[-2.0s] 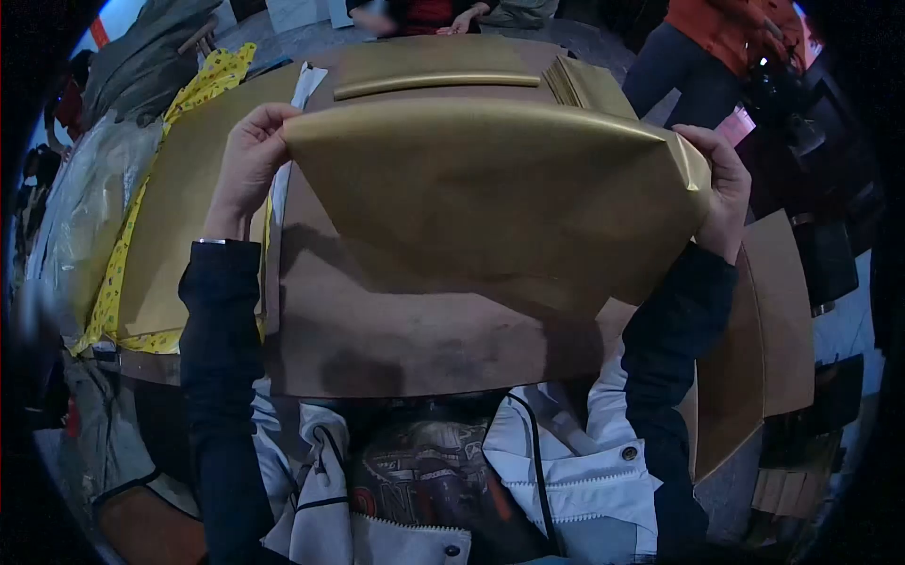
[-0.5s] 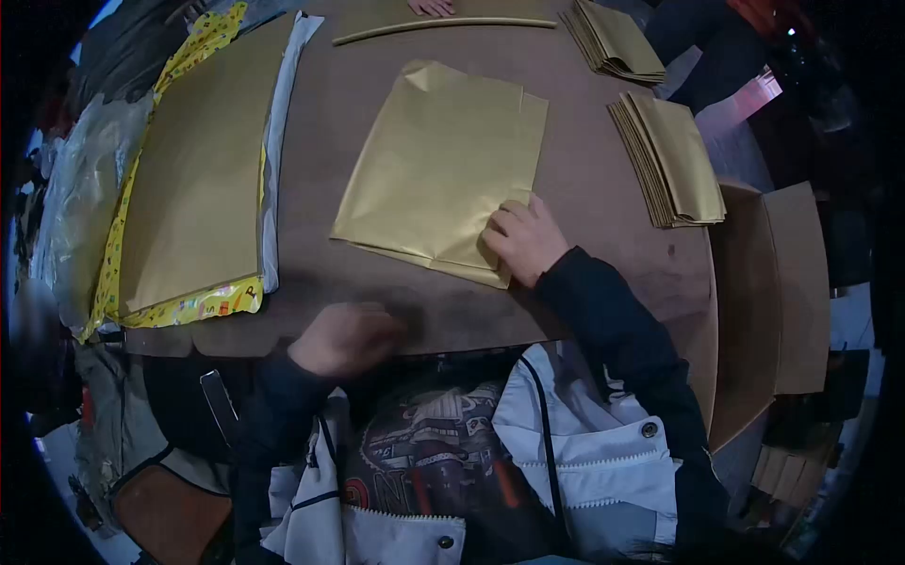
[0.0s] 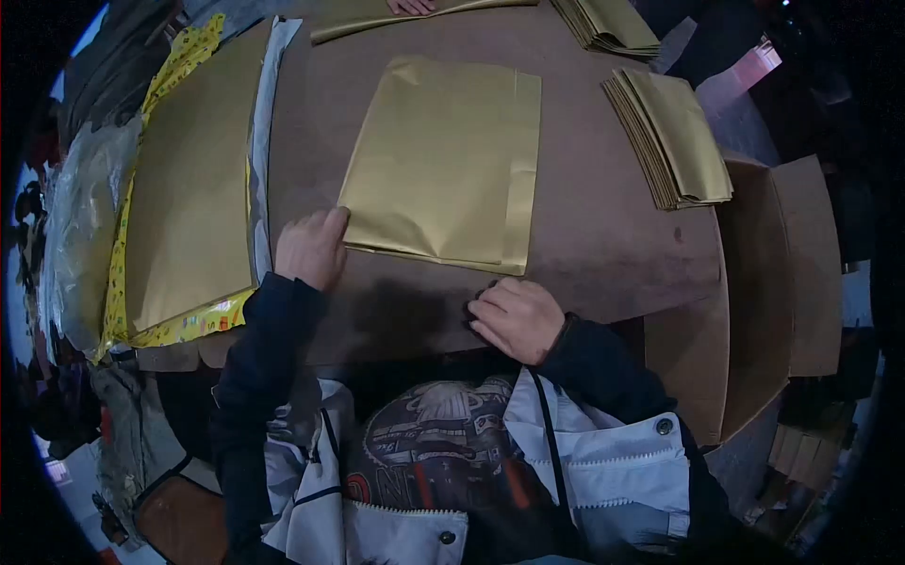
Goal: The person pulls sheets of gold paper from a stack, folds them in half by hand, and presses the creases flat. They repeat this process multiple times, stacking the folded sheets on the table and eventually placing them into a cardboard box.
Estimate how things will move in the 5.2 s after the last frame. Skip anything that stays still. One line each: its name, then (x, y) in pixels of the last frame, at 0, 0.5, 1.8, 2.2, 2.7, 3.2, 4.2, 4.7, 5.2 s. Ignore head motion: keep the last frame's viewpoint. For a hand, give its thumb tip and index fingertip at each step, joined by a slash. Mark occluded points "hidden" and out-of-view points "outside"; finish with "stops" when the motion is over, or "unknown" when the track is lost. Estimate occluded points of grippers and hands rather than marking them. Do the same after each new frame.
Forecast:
gold paper sheet: (447, 164) (491, 197) (478, 234) (482, 233) (495, 234) (495, 237) (482, 232) (481, 232) (460, 239)
left hand: (338, 238)/(344, 216) (360, 124)/(352, 95) (401, 143)/(394, 138) (410, 135)/(391, 139) (405, 135)/(390, 138) (402, 130)/(387, 137) (409, 128)/(396, 115) (468, 177)/(466, 139) (423, 262)/(419, 218)
right hand: (482, 326)/(477, 310) (576, 292)/(585, 269) (609, 225)/(611, 218) (608, 224)/(617, 214) (598, 263)/(610, 242) (594, 263)/(607, 241) (589, 259)/(601, 230) stops

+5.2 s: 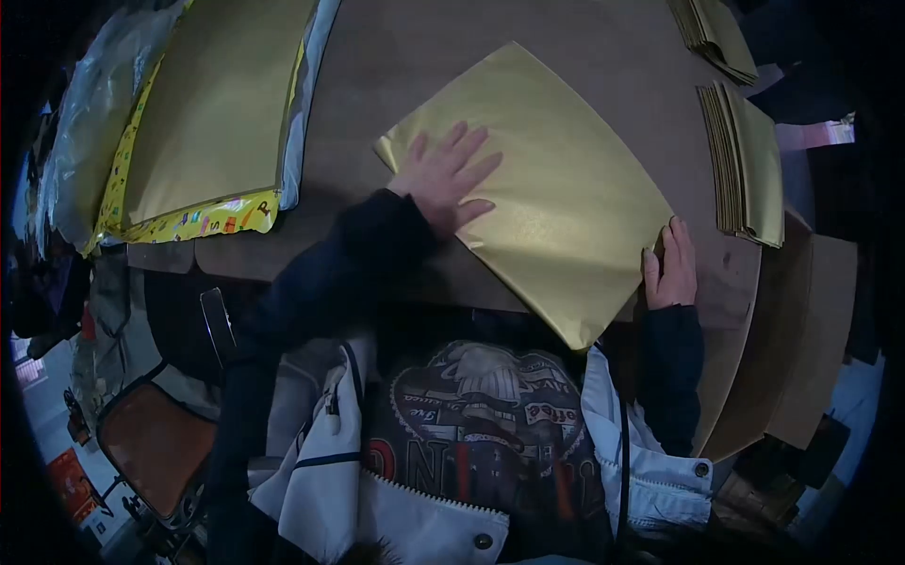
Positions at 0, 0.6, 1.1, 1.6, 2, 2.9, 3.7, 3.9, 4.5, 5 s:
gold paper sheet: (530, 191) (532, 186) (554, 179) (581, 176) (576, 177) (577, 172) (577, 174) (585, 175) (589, 175) (582, 175)
left hand: (488, 205)/(495, 155) (544, 335)/(589, 310) (561, 311)/(595, 276) (480, 201)/(484, 152) (449, 163)/(451, 121) (505, 156)/(498, 118) (619, 268)/(648, 238) (632, 265)/(657, 241) (643, 258)/(658, 231) (629, 299)/(660, 231)
right hand: (650, 253)/(668, 225) (651, 248)/(669, 225) (661, 262)/(673, 226) (708, 186)/(705, 168) (683, 194)/(675, 171) (674, 198)/(676, 181) (661, 203)/(668, 175) (672, 214)/(680, 189) (634, 326)/(655, 276) (678, 317)/(686, 289)

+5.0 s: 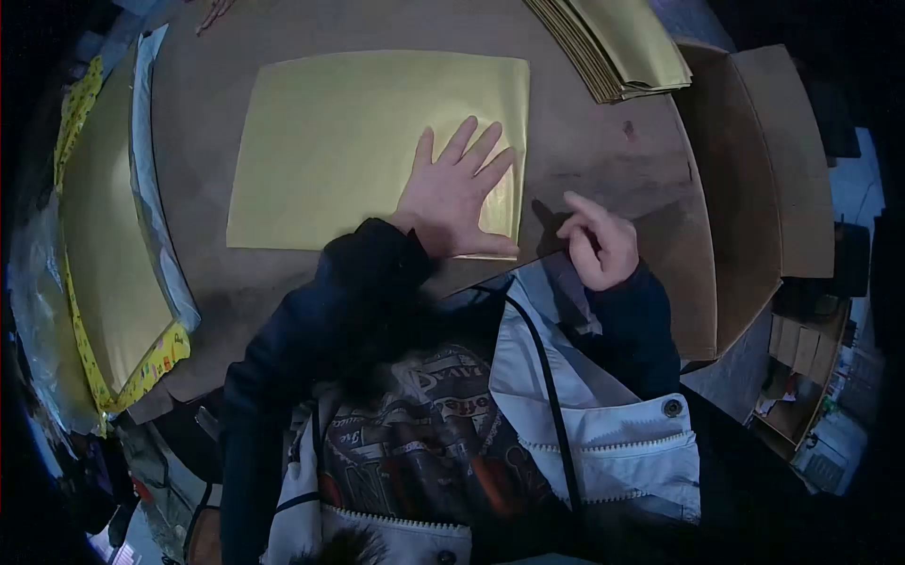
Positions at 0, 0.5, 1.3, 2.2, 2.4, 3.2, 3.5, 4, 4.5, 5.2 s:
gold paper sheet: (385, 151) (378, 149) (369, 155) (375, 157) (377, 157) (344, 168) (337, 167) (303, 155) (356, 77) (335, 176)
left hand: (511, 240)/(508, 150) (518, 255)/(508, 148) (512, 314)/(508, 223) (303, 238)/(281, 193) (300, 238)/(278, 193) (282, 268)/(245, 232) (271, 286)/(268, 252) (251, 151)/(271, 137) (266, 199)/(281, 155) (234, 226)/(223, 205)
right hand: (578, 231)/(568, 197) (506, 106)/(503, 71) (505, 95)/(506, 61) (342, 314)/(319, 248) (407, 307)/(396, 237) (454, 137)/(454, 96) (366, 74)/(383, 33) (388, 69)/(402, 19) (449, 12)/outside (401, 113)/(389, 73)

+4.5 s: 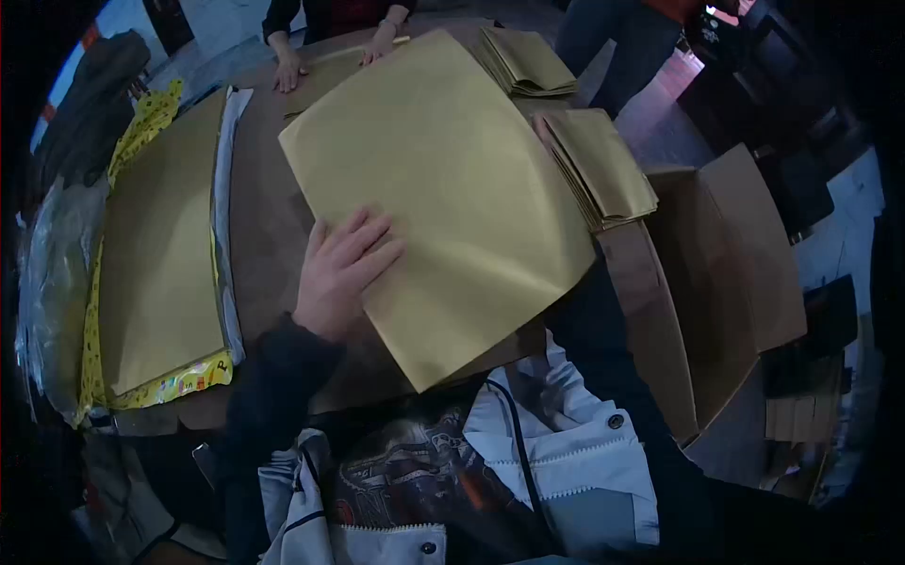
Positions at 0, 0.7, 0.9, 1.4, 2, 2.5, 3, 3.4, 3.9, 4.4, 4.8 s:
gold paper sheet: (438, 205) (397, 273) (396, 269) (354, 131) (423, 319) (406, 277) (400, 265) (406, 268) (403, 284) stops
left hand: (377, 267)/(398, 242) (306, 290)/(294, 271) (296, 254)/(307, 251) (244, 175)/(252, 170) (368, 384)/(368, 358) (352, 347)/(354, 337) (359, 330)/(324, 277) (332, 237)/(331, 233) (324, 268)/(321, 261) (322, 273)/(314, 268) (325, 274)/(313, 271)
right hand: (492, 165)/(519, 128) (452, 235)/(446, 204) (445, 209)/(441, 191) (477, 121)/(488, 77) (505, 325)/(496, 315) (498, 302)/(496, 299) (480, 262)/(486, 264) (482, 264)/(488, 262) (483, 269)/(492, 276) (482, 274)/(493, 281) (482, 276)/(495, 282)

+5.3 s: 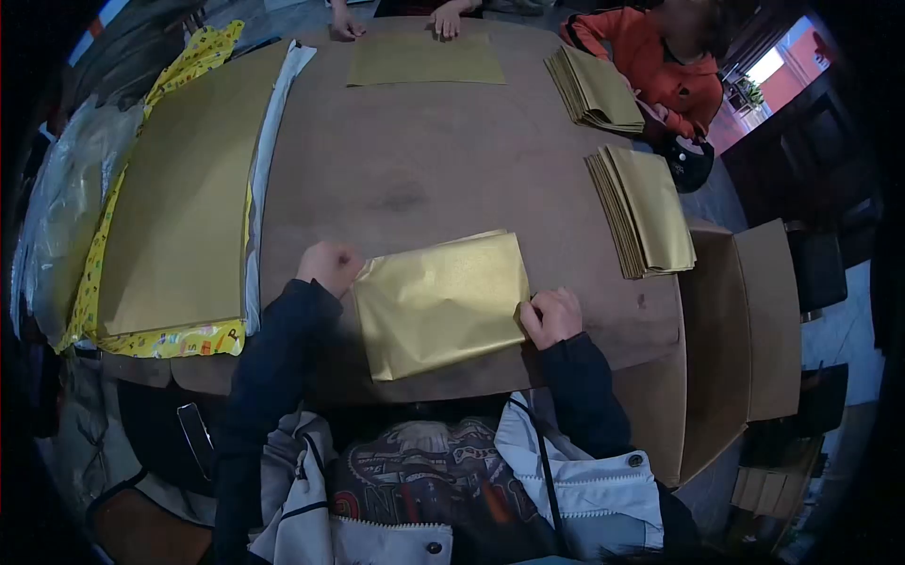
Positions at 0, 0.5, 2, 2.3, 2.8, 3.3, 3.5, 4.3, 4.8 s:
gold paper sheet: (444, 304) (440, 307) (437, 315) (437, 315) (437, 316) (436, 318) (438, 319) (409, 251) (417, 241)
left hand: (360, 261)/(353, 263) (354, 269)/(346, 273) (349, 290)/(341, 278) (349, 296)/(346, 281) (348, 299)/(346, 285) (348, 300)/(344, 289) (349, 301)/(343, 290) (332, 234)/(328, 238) (354, 264)/(345, 271)
right hand: (526, 307)/(536, 314) (522, 304)/(536, 314) (523, 301)/(534, 309) (522, 302)/(534, 309) (524, 301)/(537, 312) (524, 301)/(537, 311) (523, 302)/(536, 311) (528, 294)/(540, 279) (397, 359)/(390, 312)

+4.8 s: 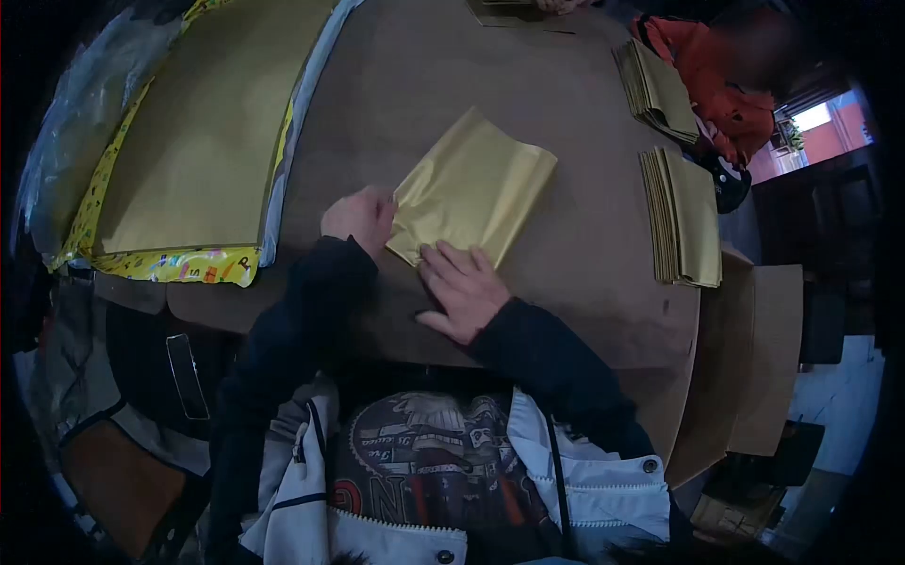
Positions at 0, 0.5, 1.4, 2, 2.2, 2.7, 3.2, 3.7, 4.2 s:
left hand: (394, 206)/(382, 212) (403, 218)/(389, 224) (477, 282)/(485, 246) (469, 311)/(497, 279) (480, 308)/(502, 278) (482, 340)/(508, 319) (520, 278)/(537, 235) (506, 343)/(521, 293) (465, 317)/(464, 257)
right hand: (425, 317)/(427, 264) (410, 287)/(421, 228) (536, 190)/(554, 161) stops

